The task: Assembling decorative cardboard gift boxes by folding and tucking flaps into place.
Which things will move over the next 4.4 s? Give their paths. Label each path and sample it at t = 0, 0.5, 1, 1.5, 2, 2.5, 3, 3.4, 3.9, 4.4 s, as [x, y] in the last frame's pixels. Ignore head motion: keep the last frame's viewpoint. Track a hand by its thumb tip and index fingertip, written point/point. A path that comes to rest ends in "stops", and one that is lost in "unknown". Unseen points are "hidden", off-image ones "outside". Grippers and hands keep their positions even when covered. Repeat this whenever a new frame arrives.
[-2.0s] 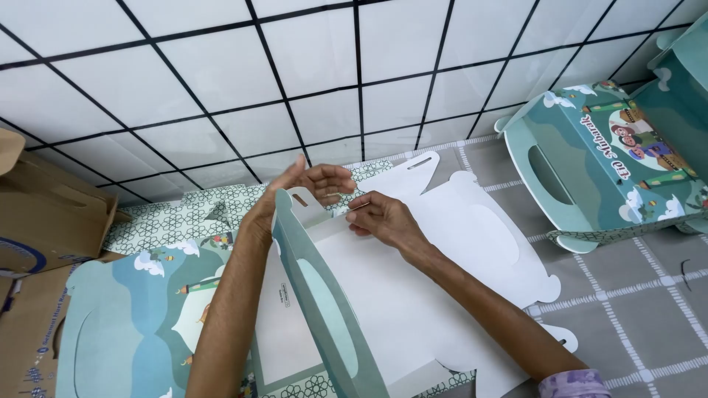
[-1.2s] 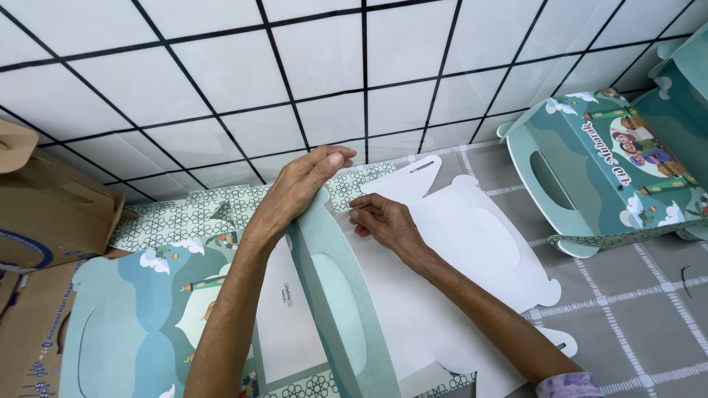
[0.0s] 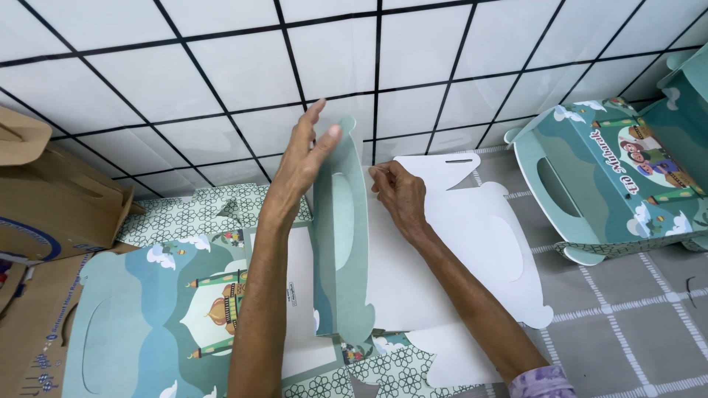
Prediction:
teal cardboard gift box with white interior: [382, 249] [378, 250] [378, 251] [377, 251] [378, 252] [376, 252] [375, 256] [374, 257] stops
left hand: [342, 125]/[321, 103] [350, 153]/[329, 97] [316, 141]/[305, 91] [308, 153]/[302, 109] [354, 178]/[350, 135] [353, 180]/[347, 137] [350, 164]/[347, 125] [364, 187]/[363, 142] [373, 198]/[361, 146] [395, 248]/[407, 191]
right hand: [375, 170]/[373, 172] [376, 173]/[377, 167] [374, 176]/[379, 157] [372, 174]/[360, 187] [371, 193]/[368, 188] [358, 202]/[355, 207] [355, 201]/[350, 214] [353, 196]/[349, 212] [383, 201]/[355, 231] [357, 336]/[347, 340]

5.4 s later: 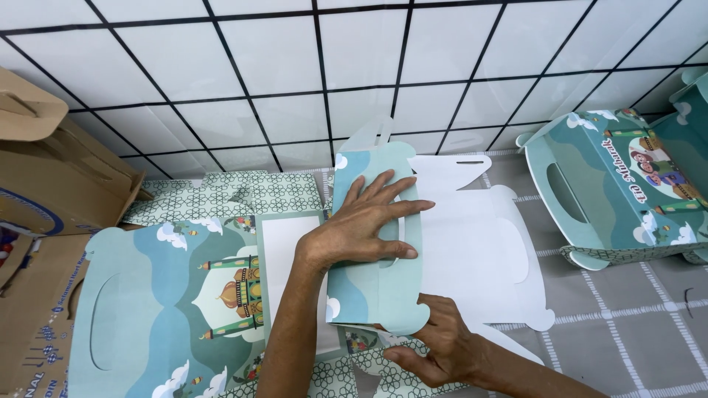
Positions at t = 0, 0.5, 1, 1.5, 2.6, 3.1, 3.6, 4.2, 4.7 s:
left hand: [414, 256]/[432, 207] [385, 232]/[391, 178] [386, 226]/[379, 162] [384, 226]/[373, 165] [378, 230]/[376, 192] [375, 233]/[375, 194] [399, 234]/[378, 193] [379, 225]/[382, 178] [396, 207]/[375, 195]
right hand: [386, 350]/[381, 328] [418, 280]/[401, 244] [405, 253]/[384, 237] [395, 242]/[378, 231] [407, 243]/[410, 217] [423, 237]/[402, 219] [416, 237]/[414, 211] [398, 259]/[382, 231] [386, 261]/[376, 228]

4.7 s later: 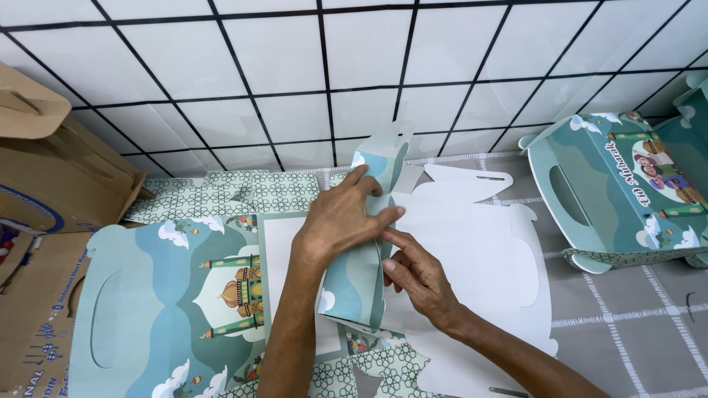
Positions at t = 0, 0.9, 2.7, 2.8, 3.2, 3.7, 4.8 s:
teal cardboard gift box with white interior: [396, 252] [400, 254] [402, 247] [401, 248] [401, 242] [397, 232] [414, 212]
left hand: [399, 209]/[378, 196] [392, 206]/[377, 191] [367, 211]/[365, 186] [366, 211]/[365, 186] [373, 204]/[365, 186] [373, 191]/[365, 185] [386, 256]/[388, 208]
right hand: [388, 262]/[379, 229] [519, 274]/[523, 250] unknown

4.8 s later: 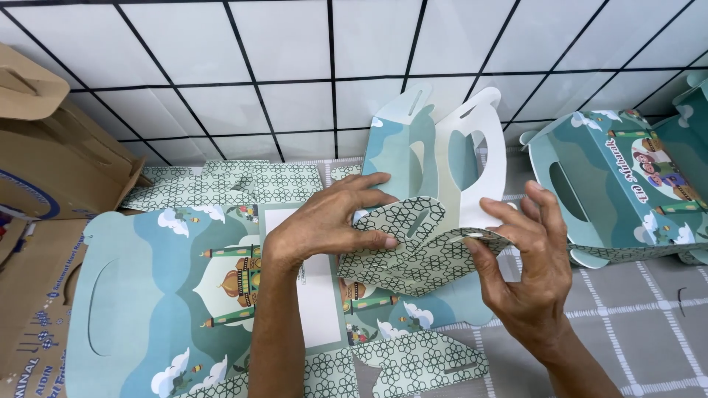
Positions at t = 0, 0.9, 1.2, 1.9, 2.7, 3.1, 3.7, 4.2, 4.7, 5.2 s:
teal cardboard gift box with white interior: [423, 205] [429, 201] [438, 201] [444, 220] [444, 212] [444, 212] [444, 211] [449, 208] [440, 203] [440, 199]
left hand: [394, 248]/[395, 201] [399, 244]/[391, 224] [398, 241]/[388, 231] [399, 244]/[390, 217] [403, 249]/[403, 216] [405, 245]/[399, 210] [405, 248]/[405, 214] [409, 242]/[404, 221] [397, 202]/[391, 222] [405, 200]/[391, 216]
right hand: [467, 241]/[492, 229] [486, 239]/[460, 243] [422, 278]/[424, 241] [470, 360]/[451, 310] [463, 281]/[454, 272] [471, 284]/[462, 278] [447, 279]/[443, 277] [395, 284]/[390, 277] [350, 259]/[360, 256] [330, 270]/[331, 264]

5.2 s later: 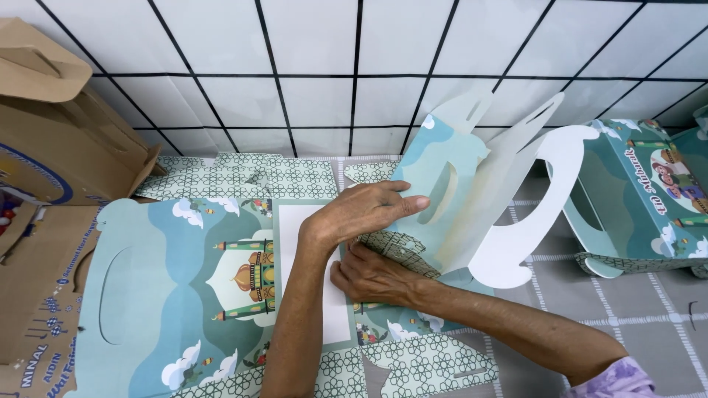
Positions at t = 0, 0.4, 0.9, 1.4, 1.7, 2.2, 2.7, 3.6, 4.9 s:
teal cardboard gift box with white interior: [459, 201] [460, 201] [461, 201] [463, 201] [467, 197] [467, 181] [461, 175] [467, 184] [442, 198]
left hand: [430, 201]/[409, 217] [427, 242]/[425, 223] [407, 251]/[383, 243] [402, 247]/[393, 236] [397, 235]/[388, 227] [387, 190]/[390, 155] [411, 179]/[386, 134] [385, 178]/[383, 146] [390, 179]/[369, 147]
right hand: [341, 268]/[342, 263] [341, 276]/[336, 275] [373, 291]/[369, 291] [460, 317]/[460, 318] [512, 263]/[484, 212] [494, 196]/[486, 177] [451, 158]/[458, 139] [607, 153]/[569, 151] [477, 208]/[475, 164]

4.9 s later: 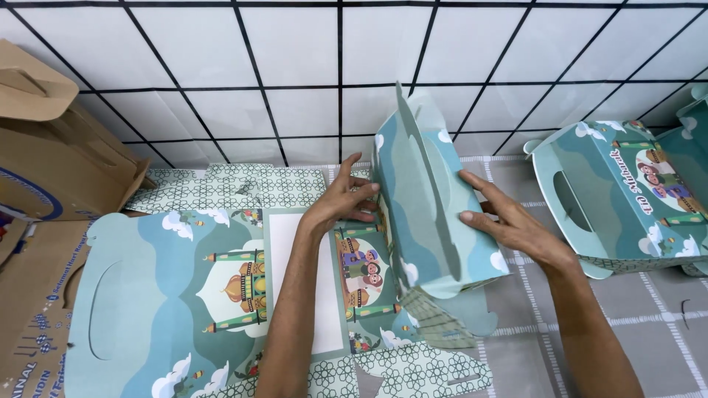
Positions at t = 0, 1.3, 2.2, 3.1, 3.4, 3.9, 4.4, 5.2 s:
teal cardboard gift box with white interior: [431, 205] [430, 199] [438, 200] [436, 205] [438, 206] [439, 206] [446, 206] [445, 204]
left hand: [380, 187]/[359, 155] [383, 218]/[392, 171] [397, 265]/[420, 183] [400, 252]/[424, 174] [394, 241]/[418, 172] [416, 217]/[409, 178] [419, 234]/[421, 182] [415, 248]/[437, 195]
right hand: [465, 213]/[462, 170] [404, 277]/[404, 233] [412, 270]/[410, 240] [403, 221]/[411, 218] [417, 221]/[405, 210] [455, 200]/[445, 184] [480, 218]/[491, 183] [473, 211]/[493, 177]

